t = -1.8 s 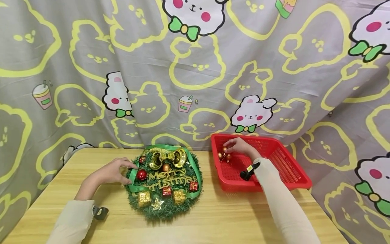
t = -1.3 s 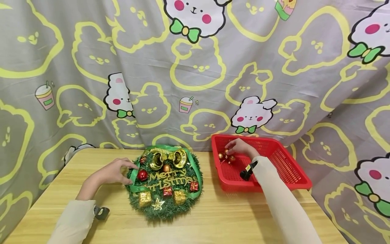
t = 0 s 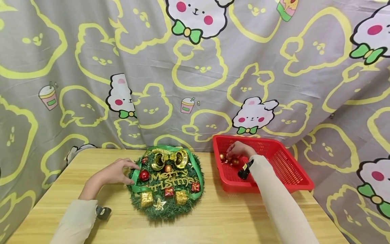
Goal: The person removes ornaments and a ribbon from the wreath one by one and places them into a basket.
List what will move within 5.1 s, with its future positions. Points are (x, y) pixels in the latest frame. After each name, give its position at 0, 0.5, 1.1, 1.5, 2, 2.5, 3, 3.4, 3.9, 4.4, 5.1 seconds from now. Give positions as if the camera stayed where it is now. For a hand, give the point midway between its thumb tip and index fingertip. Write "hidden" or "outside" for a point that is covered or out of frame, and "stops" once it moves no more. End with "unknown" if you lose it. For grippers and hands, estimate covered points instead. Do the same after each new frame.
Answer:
right hand: (228, 156) (228, 156) (229, 147) (213, 138) (181, 150) (169, 162) (167, 169) stops

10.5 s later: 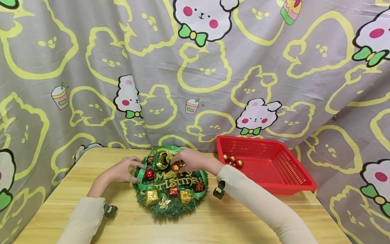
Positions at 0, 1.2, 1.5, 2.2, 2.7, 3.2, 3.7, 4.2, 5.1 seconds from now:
orange-gold ball ornament: (175, 167) (211, 146) (225, 143) (239, 144) (240, 145) (240, 152) (240, 156) (239, 161) (240, 165)
right hand: (174, 169) (211, 147) (225, 144) (239, 146) (240, 146) (240, 153) (240, 157) stops

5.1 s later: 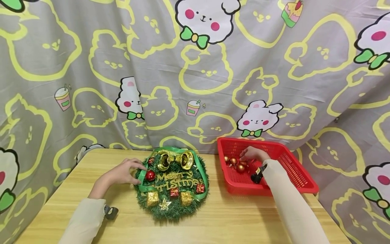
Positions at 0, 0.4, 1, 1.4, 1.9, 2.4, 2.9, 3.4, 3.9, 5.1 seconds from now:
right hand: (241, 160) (241, 161) (241, 157) (229, 144) (197, 142) (165, 156) (151, 164) (148, 173) (147, 176) (147, 177)

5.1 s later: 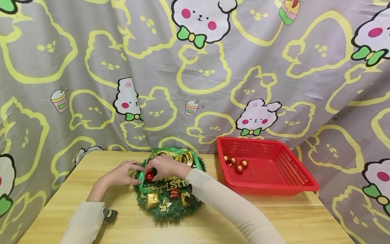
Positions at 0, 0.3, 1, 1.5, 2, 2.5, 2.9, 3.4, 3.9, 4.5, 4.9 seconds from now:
shiny red ball ornament: (149, 176) (149, 177) (151, 176) (158, 174) (171, 170) (188, 162) (202, 159) (223, 158) (233, 155) (237, 152) (237, 150)
right hand: (147, 179) (147, 180) (149, 177) (156, 175) (169, 174) (188, 165) (202, 161) (223, 161) (234, 157) (239, 153) (238, 151)

